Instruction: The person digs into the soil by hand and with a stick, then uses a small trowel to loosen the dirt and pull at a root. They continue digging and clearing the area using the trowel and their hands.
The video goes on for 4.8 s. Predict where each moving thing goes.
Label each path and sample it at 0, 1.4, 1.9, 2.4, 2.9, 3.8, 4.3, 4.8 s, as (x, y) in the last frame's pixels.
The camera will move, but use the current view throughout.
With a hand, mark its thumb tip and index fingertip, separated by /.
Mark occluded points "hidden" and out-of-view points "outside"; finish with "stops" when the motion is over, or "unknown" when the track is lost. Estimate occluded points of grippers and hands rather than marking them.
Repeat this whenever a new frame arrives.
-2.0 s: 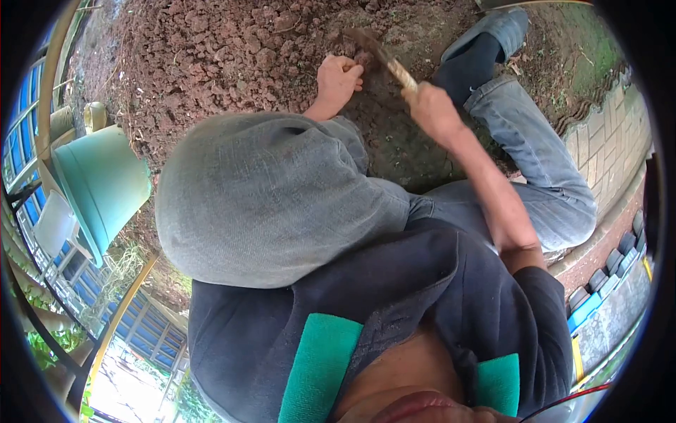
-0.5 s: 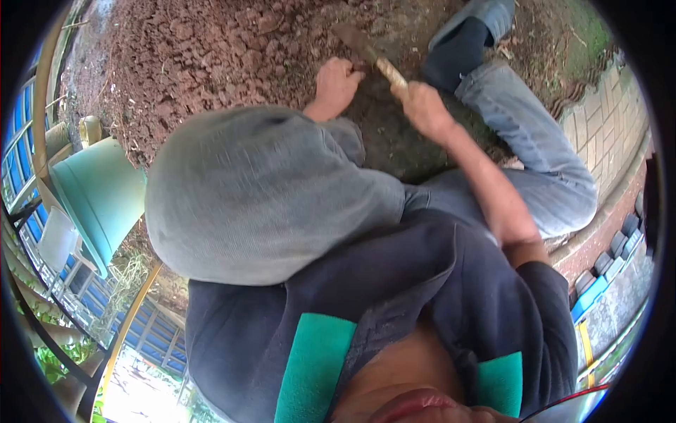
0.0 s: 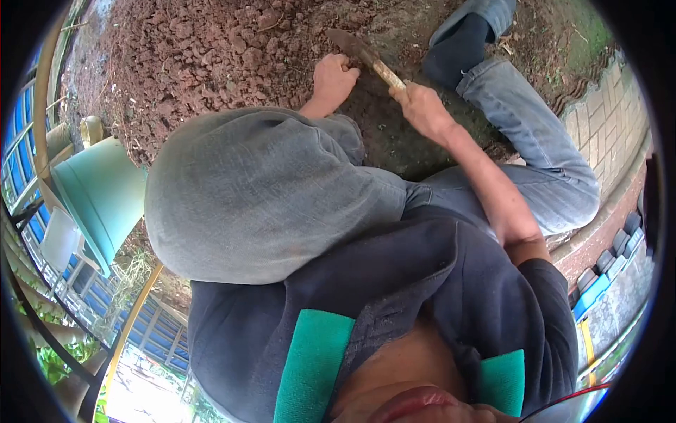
small trowel with wooden handle: (376, 63) (380, 26) (394, 50) (383, 33) (389, 53) (381, 44) (405, 45) (386, 48)
left hand: (353, 76)/(346, 73) (372, 70)/(355, 51) (370, 76)/(355, 59) (364, 78)/(355, 63) (360, 71)/(356, 68) (359, 62)/(356, 62) stops
right hand: (395, 96)/(406, 100) (405, 62)/(418, 76) (411, 74)/(417, 94) (410, 75)/(410, 76) (406, 80)/(418, 92) (409, 77)/(403, 79) (415, 75)/(419, 92) (404, 77)/(408, 78)

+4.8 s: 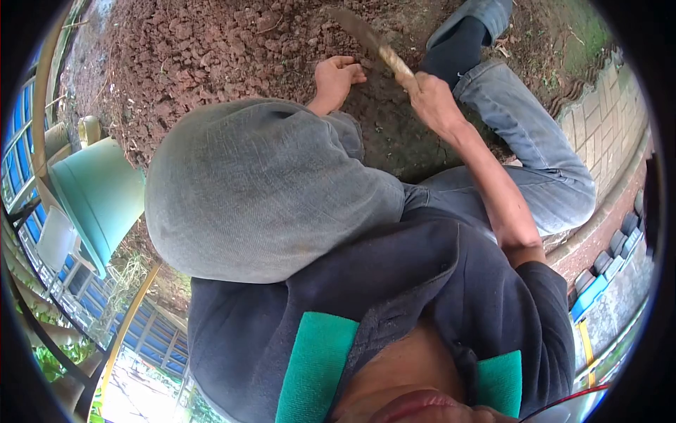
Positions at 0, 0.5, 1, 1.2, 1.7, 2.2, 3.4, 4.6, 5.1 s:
small trowel with wooden handle: (383, 51) (374, 38) (388, 44) (390, 46) (387, 36) (380, 48) (343, 23) (304, 11) (373, 36)
left hand: (359, 65)/(354, 61) (217, 57)/(210, 59) (250, 42)/(237, 43) (258, 30)/(241, 28) (316, 37)/(303, 29) (357, 70)/(353, 71) (267, 90)/(238, 82) (232, 31)/(215, 23) (266, 30)/(241, 15)
right hand: (401, 79)/(405, 80) (395, 74)/(403, 75) (402, 70)/(410, 93) (403, 71)/(410, 95) (409, 73)/(416, 89) (402, 77)/(414, 85) (374, 69)/(382, 74) (334, 36)/(342, 38) (397, 68)/(410, 81)

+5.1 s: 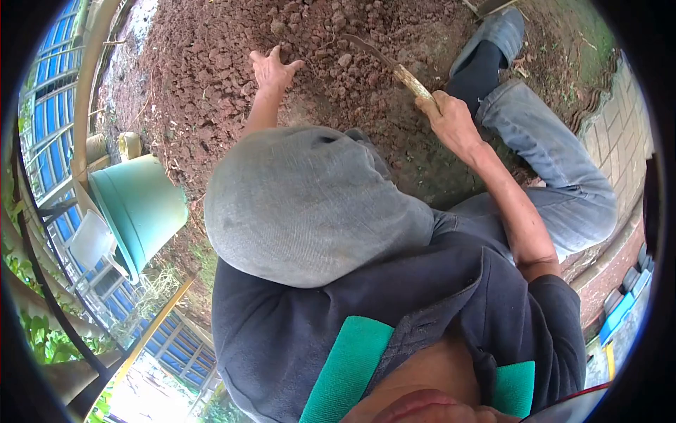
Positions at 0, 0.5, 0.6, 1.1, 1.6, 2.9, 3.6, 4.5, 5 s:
small trowel with wooden handle: (398, 70) (401, 68) (403, 70) (404, 90) (392, 89) (379, 70) (396, 105) (396, 90) (389, 107)
left hand: (301, 63)/(277, 49) (305, 74)/(288, 67) (304, 67)/(284, 64) (357, 90)/(344, 82) (391, 110)/(381, 98) (383, 102)/(375, 105) (381, 103)/(376, 102) (386, 121)/(381, 108) (330, 99)/(330, 95)
right hand: (422, 100)/(435, 111) (423, 100)/(436, 111) (423, 101)/(436, 113) (426, 122)/(440, 132) (416, 123)/(428, 116) (413, 109)/(427, 114) (417, 125)/(428, 123) (418, 118)/(431, 119) (415, 134)/(429, 129)

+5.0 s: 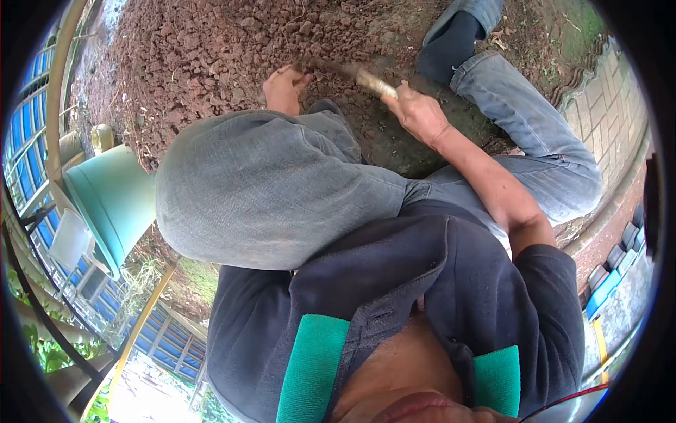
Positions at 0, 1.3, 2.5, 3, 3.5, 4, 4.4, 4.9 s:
small trowel with wooden handle: (359, 75) (362, 27) (360, 55) (373, 49) (351, 38) (380, 50) (372, 72) (376, 7)
left hand: (298, 70)/(298, 66) (353, 76)/(348, 74) (353, 82)/(343, 82) (355, 75)/(346, 76) (353, 72)/(350, 72) (300, 44)/(299, 40) (256, 23)/(247, 25) (347, 72)/(349, 81)
right hand: (387, 101)/(402, 97) (393, 73)/(406, 79) (393, 86)/(404, 86) (398, 84)/(405, 85) (386, 75)/(400, 83) (400, 81)/(409, 91) (394, 100)/(407, 101) (395, 42)/(410, 50)

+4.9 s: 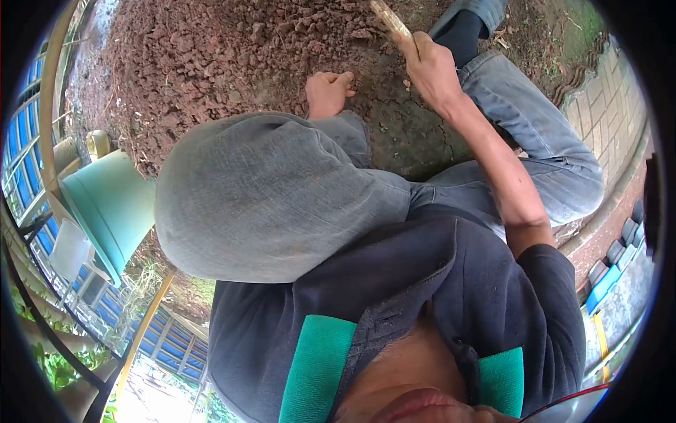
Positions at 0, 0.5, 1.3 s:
small trowel with wooden handle: (378, 6) (361, 24) (351, 52)
left hand: (346, 72)/(349, 82) (352, 76)/(351, 79) (288, 28)/(296, 28)
right hand: (398, 43)/(413, 51) (395, 72)/(414, 79) (385, 83)/(402, 82)

